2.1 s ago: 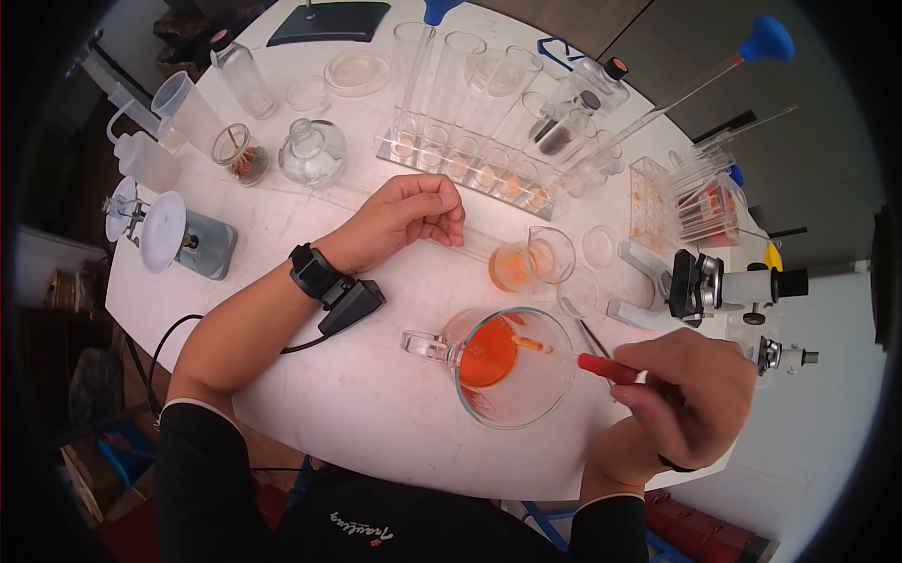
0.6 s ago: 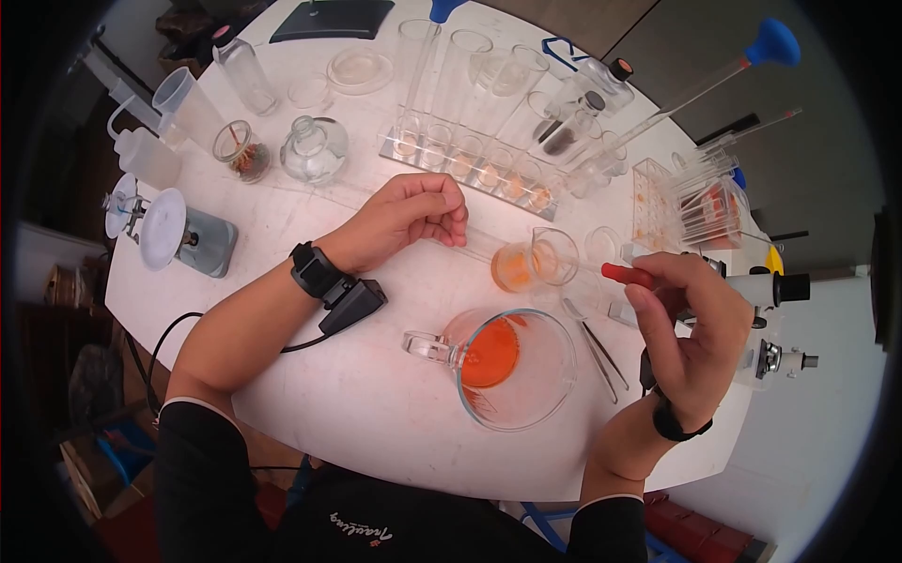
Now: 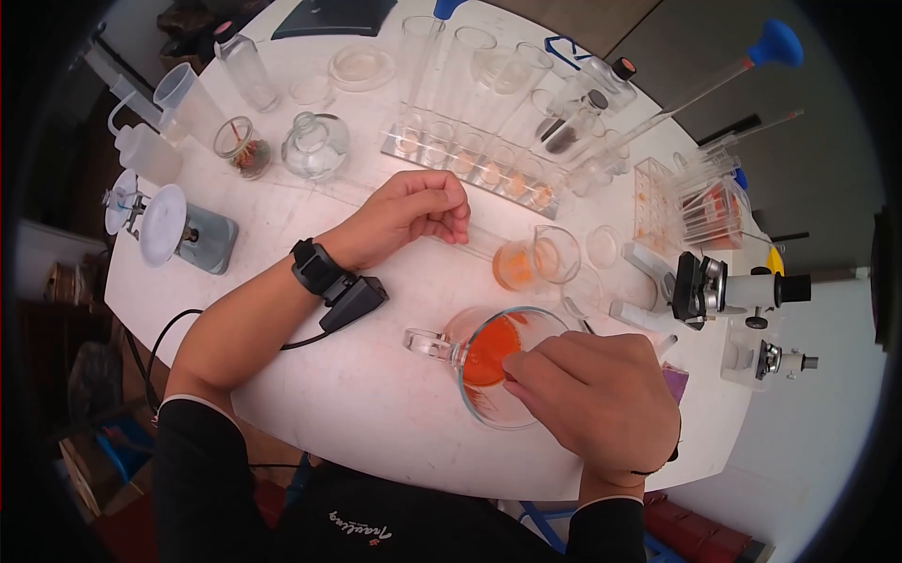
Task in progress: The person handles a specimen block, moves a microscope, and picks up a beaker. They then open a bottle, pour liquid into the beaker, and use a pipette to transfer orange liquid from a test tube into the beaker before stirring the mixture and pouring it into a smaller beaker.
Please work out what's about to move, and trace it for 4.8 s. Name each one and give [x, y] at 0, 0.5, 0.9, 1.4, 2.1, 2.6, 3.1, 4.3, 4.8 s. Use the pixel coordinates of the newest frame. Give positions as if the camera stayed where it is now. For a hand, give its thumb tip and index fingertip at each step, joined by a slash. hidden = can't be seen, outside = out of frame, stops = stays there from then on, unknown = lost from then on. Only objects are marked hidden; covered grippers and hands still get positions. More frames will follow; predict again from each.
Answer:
glass dropper with red bulb: [507, 372] [501, 369] [556, 356] [582, 353] [582, 373] [636, 387] [688, 325] [635, 265] [557, 387]
left hand: [457, 193]/[455, 214] [457, 191]/[456, 214] [457, 192]/[454, 212] [461, 190]/[455, 210] [458, 195]/[449, 211] [458, 181]/[458, 202] [454, 195]/[454, 206] [439, 194]/[437, 208] [439, 191]/[442, 208]
right hand: [540, 387]/[535, 373] [534, 375]/[525, 360] [589, 395]/[605, 356] [613, 388]/[624, 348] [597, 392]/[604, 370] [647, 399]/[656, 378] [729, 343]/[734, 317] [671, 270]/[676, 263] [593, 409]/[605, 384]

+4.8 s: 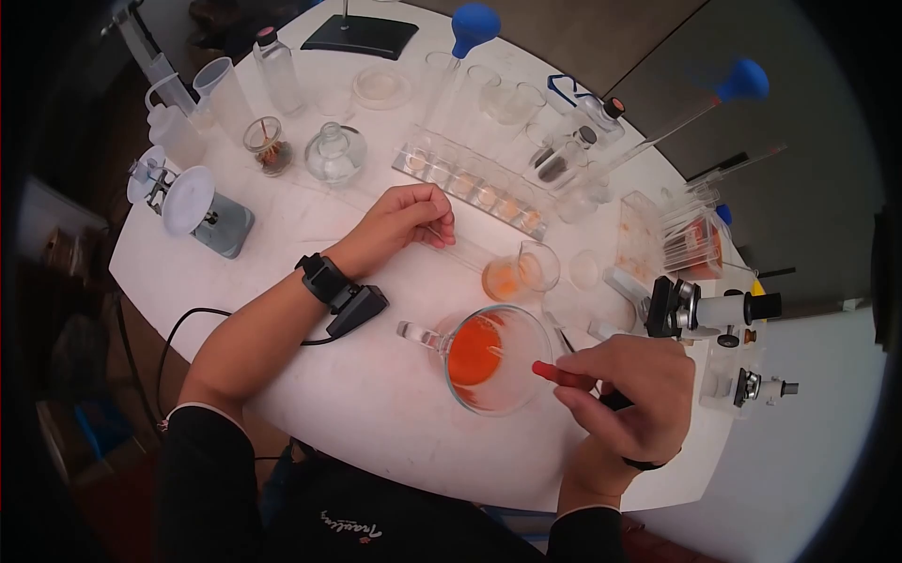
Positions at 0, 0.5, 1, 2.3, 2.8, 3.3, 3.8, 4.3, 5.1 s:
glass dropper with red bulb: [531, 366] [526, 363] [521, 359] [576, 277] [576, 277] [580, 274] [592, 275] [568, 338] [556, 394]
right hand: [563, 389]/[573, 364] [498, 368]/[500, 360] [554, 383]/[564, 358] [608, 288]/[614, 275] [608, 288]/[616, 273] [613, 287]/[620, 270] [625, 296]/[635, 281] [596, 373]/[613, 352] [579, 431]/[605, 409]

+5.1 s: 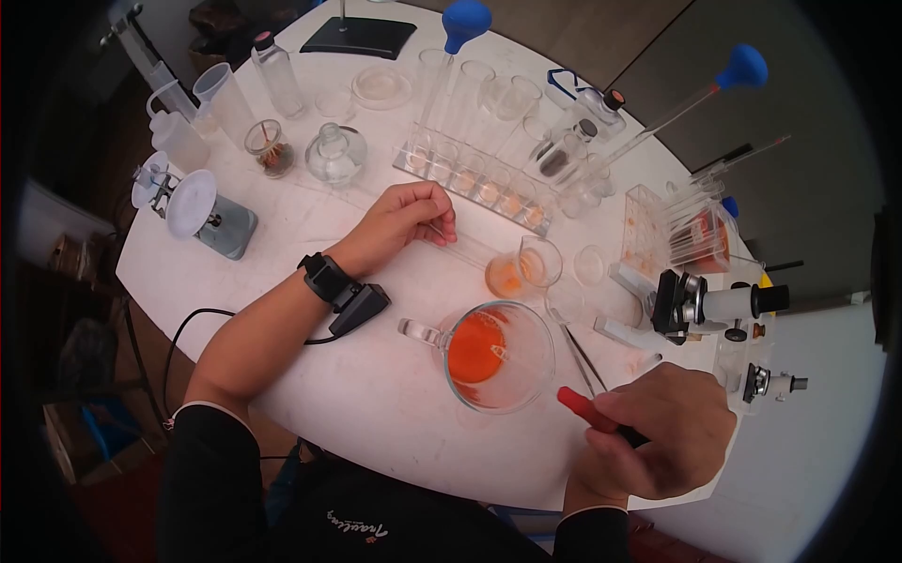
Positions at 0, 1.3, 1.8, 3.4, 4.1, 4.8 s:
glass dropper with red bulb: [554, 390] [524, 355] [630, 279] [498, 367] [477, 354] [667, 289]
right hand: [578, 428]/[604, 405] [554, 376]/[560, 349] [674, 304]/[683, 278] [538, 385]/[531, 368] [500, 363]/[505, 357] [713, 321]/[727, 295]

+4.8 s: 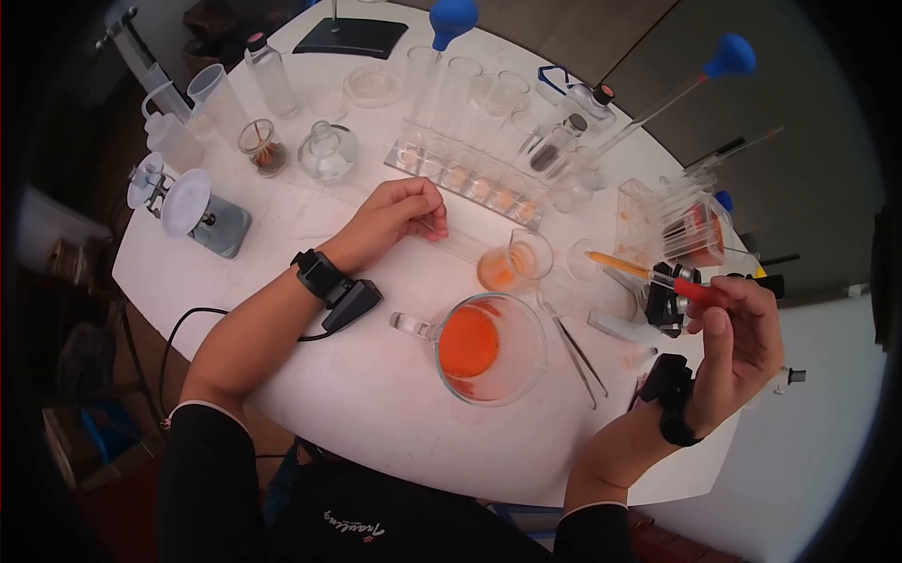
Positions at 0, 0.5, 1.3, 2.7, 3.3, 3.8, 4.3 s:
glass dropper with red bulb: [657, 277] [569, 258] [618, 278] [513, 343] [632, 304] [587, 241] [567, 245]
right hand: [705, 309]/[719, 282] [603, 266]/[609, 255] [659, 291]/[669, 280] [553, 360]/[549, 329] [706, 296]/[690, 255] [618, 242]/[623, 223] [585, 241]/[598, 230]

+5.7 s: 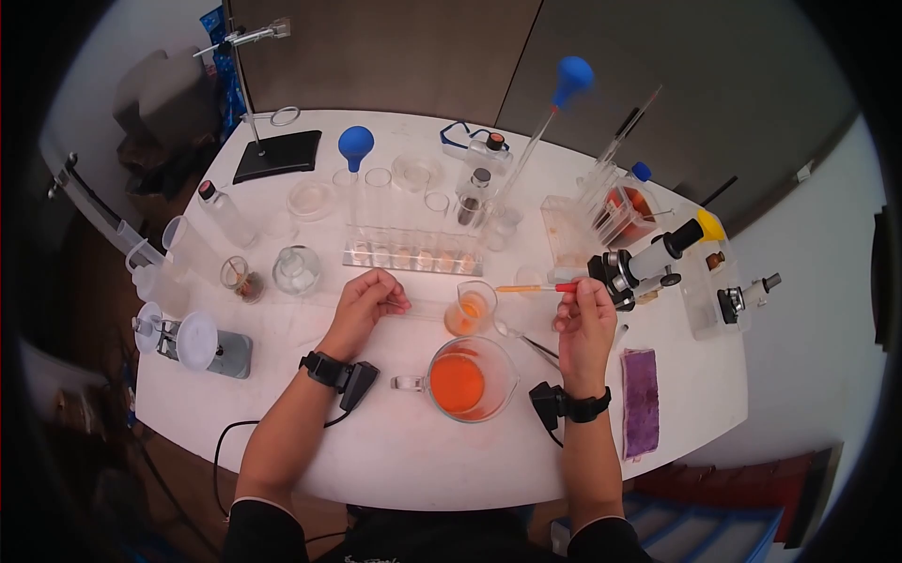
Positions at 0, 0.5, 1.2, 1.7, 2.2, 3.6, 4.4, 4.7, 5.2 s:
glass dropper with red bulb: [544, 287] [538, 310] [534, 321] [529, 325] [531, 326] [530, 327] [546, 378] [487, 389] [465, 392]
right hand: [584, 283]/[575, 284] [574, 320]/[569, 312] [566, 326]/[563, 321] [555, 338]/[560, 331] [558, 338]/[561, 335] [550, 345]/[560, 337] [574, 401]/[588, 379] [495, 407]/[513, 399] [470, 403]/[479, 393]

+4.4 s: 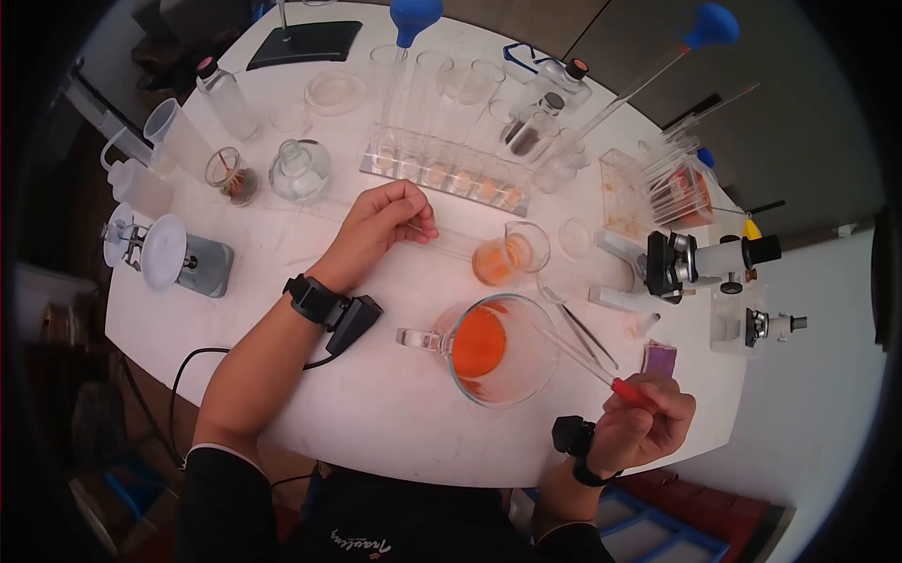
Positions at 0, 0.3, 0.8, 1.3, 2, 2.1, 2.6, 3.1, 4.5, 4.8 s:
glass dropper with red bulb: [600, 374] [523, 371] [495, 369] [485, 365] [510, 360] [542, 357] [617, 275] [579, 270] [580, 372] [539, 364]
right hand: [630, 415]/[647, 388] [528, 395]/[555, 392] [497, 382]/[514, 375] [489, 373]/[508, 368] [531, 382]/[544, 351] [565, 382]/[588, 347] [641, 302]/[666, 277] [605, 291]/[622, 273] [597, 407]/[618, 396] [549, 392]/[569, 392]

